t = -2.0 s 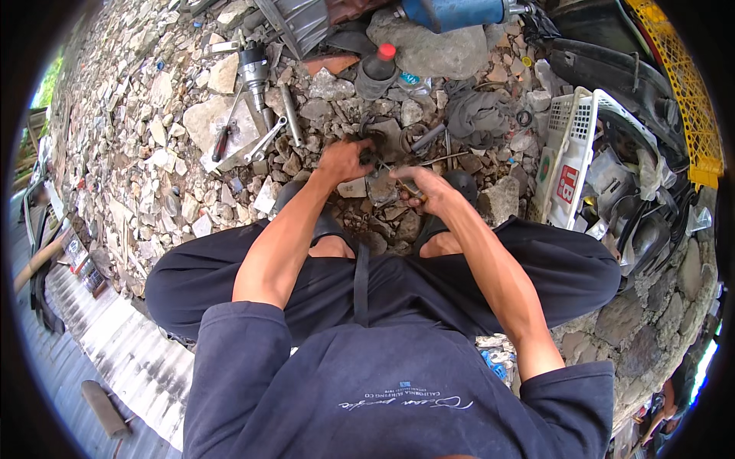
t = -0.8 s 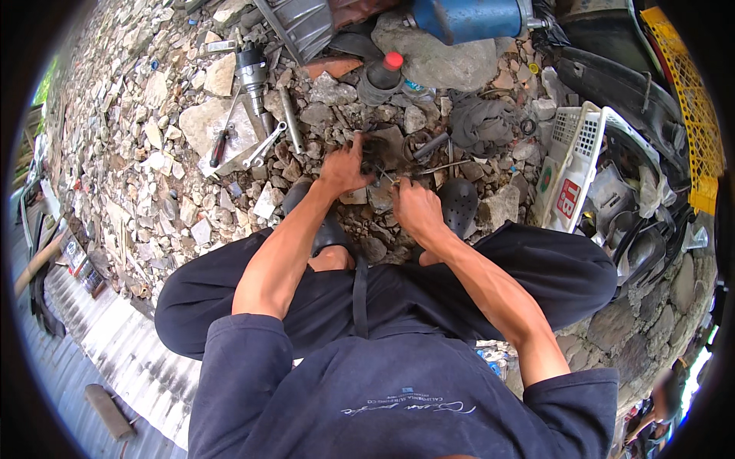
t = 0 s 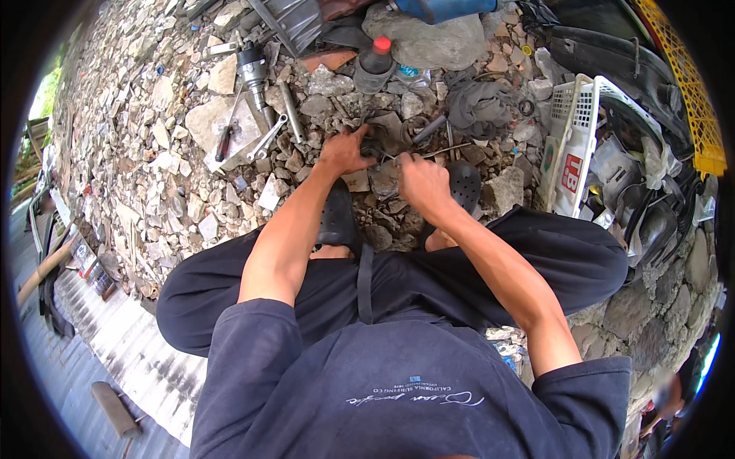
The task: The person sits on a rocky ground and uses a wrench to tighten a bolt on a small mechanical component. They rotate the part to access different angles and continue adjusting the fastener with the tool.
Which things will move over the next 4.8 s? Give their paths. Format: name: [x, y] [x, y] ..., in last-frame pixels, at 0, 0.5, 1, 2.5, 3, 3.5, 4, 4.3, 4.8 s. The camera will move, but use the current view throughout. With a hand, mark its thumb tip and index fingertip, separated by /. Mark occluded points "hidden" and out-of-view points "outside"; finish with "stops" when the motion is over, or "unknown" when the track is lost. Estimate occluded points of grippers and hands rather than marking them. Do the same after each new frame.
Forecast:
left hand: [373, 163]/[366, 127] [375, 161]/[372, 141] [374, 161]/[372, 140] [373, 160]/[370, 137] [375, 159]/[370, 136] [373, 155]/[363, 123] stops
right hand: [406, 176]/[409, 166] [399, 177]/[404, 174] [404, 183]/[404, 171] [397, 161]/[397, 173] [405, 188]/[404, 167] [401, 166]/[404, 160] [402, 162]/[401, 167] [404, 179]/[407, 168] [397, 164]/[402, 169]

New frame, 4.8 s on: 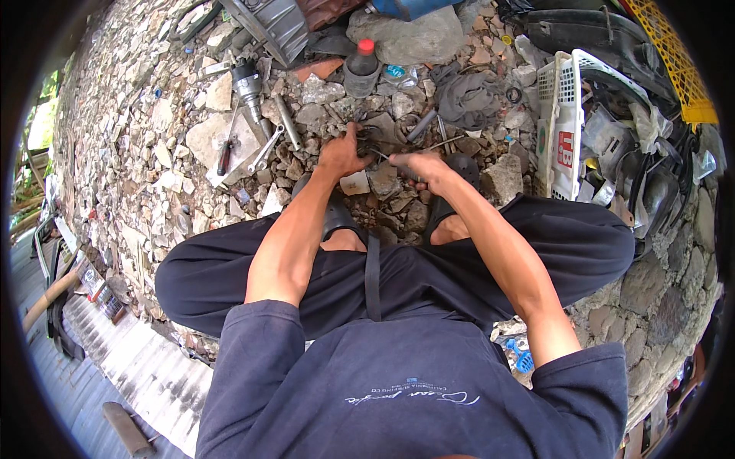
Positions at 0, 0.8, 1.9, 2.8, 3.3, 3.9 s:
right hand: [395, 161]/[400, 167] [407, 173]/[404, 157] [397, 166]/[397, 175] [394, 166]/[395, 168] [399, 173]/[400, 162] [404, 182]/[401, 161]

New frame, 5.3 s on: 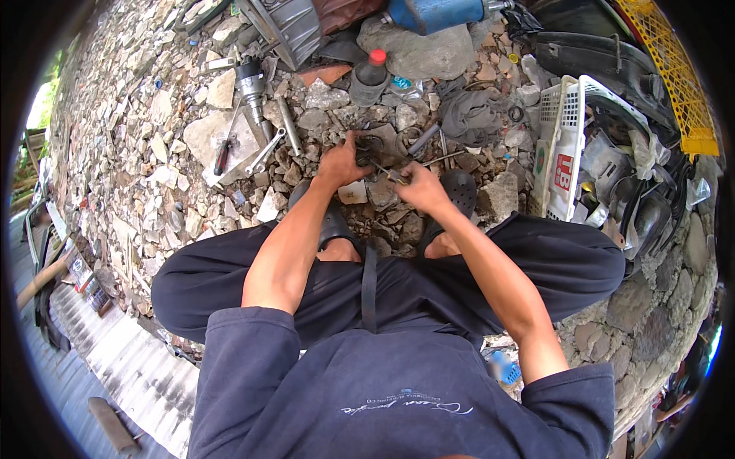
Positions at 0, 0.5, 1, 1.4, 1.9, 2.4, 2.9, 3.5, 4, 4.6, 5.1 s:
right hand: [399, 183]/[403, 173] [397, 188]/[396, 175] [399, 191]/[396, 175] [394, 183]/[397, 184] [400, 194]/[402, 181] [395, 184]/[398, 170] [395, 194]/[398, 187] [396, 194]/[399, 181] [401, 192]/[400, 175] [395, 183]/[401, 174] [395, 168]/[395, 178]

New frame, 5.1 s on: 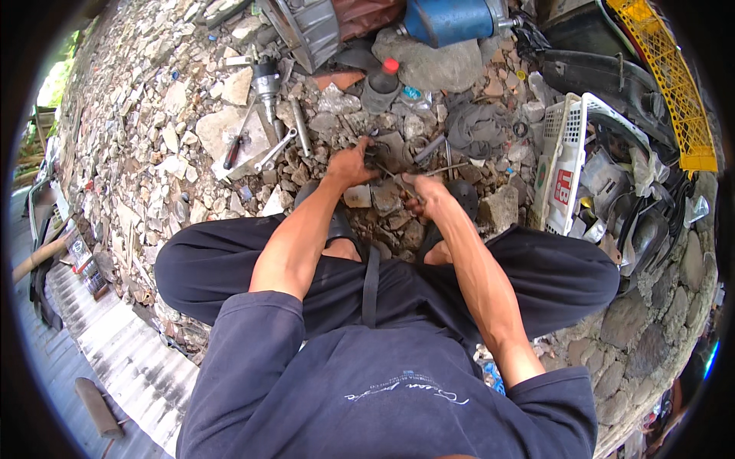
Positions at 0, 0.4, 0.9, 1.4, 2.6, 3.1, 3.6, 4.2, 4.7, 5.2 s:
left hand: [376, 175]/[367, 143] [378, 174]/[361, 141] [378, 174]/[366, 144] [373, 171]/[373, 157] [368, 166]/[372, 159] [366, 164]/[369, 156] [367, 166]/[371, 158] [368, 168]/[372, 159] [367, 167]/[372, 159] [366, 167]/[369, 148]
right hand: [401, 174]/[400, 184] [407, 196]/[407, 179] [394, 184]/[398, 191] [400, 192]/[406, 184] unknown

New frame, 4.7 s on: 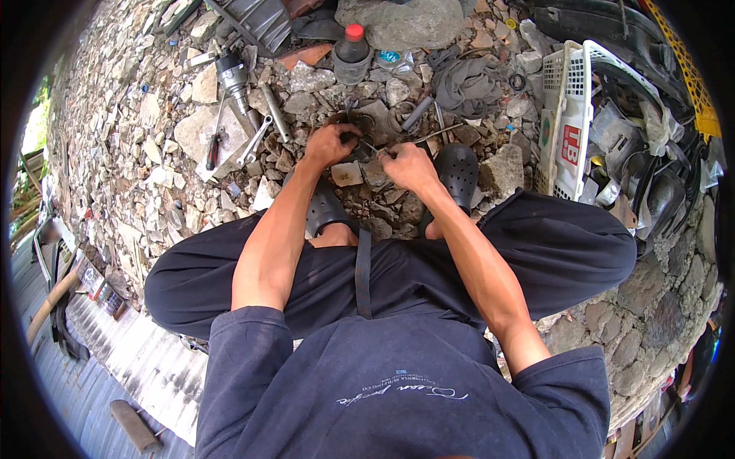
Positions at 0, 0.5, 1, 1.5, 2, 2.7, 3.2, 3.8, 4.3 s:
left hand: [353, 143]/[358, 132] [352, 142]/[353, 122] [353, 141]/[349, 118] [351, 141]/[324, 121] [352, 145]/[338, 131] stops
right hand: [383, 155]/[392, 158] [385, 179]/[387, 155] [385, 156]/[389, 160] [395, 166]/[391, 146] [386, 163]/[397, 164] [389, 173]/[386, 156] [396, 171]/[397, 152] [391, 162]/[394, 152] [385, 156]/[390, 164]

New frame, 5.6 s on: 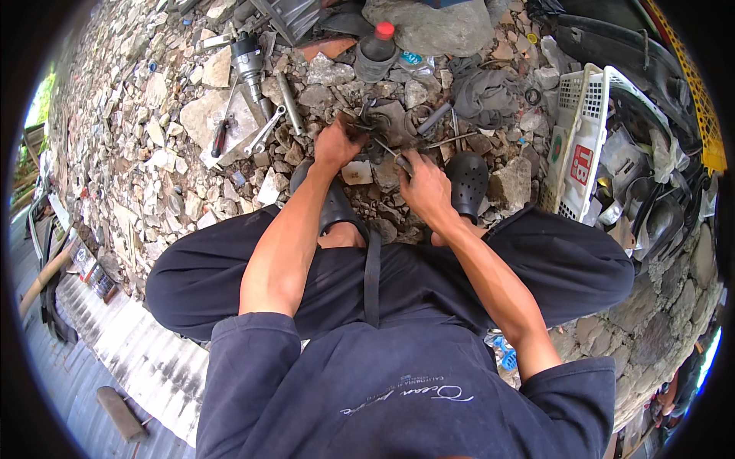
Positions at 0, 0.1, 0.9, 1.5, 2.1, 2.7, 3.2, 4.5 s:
right hand: [405, 172]/[409, 155] [405, 171]/[410, 154] [402, 157]/[399, 162] [398, 167]/[404, 161] [400, 169]/[404, 165] [398, 168]/[404, 162] [399, 168]/[404, 160] [393, 166]/[405, 164]

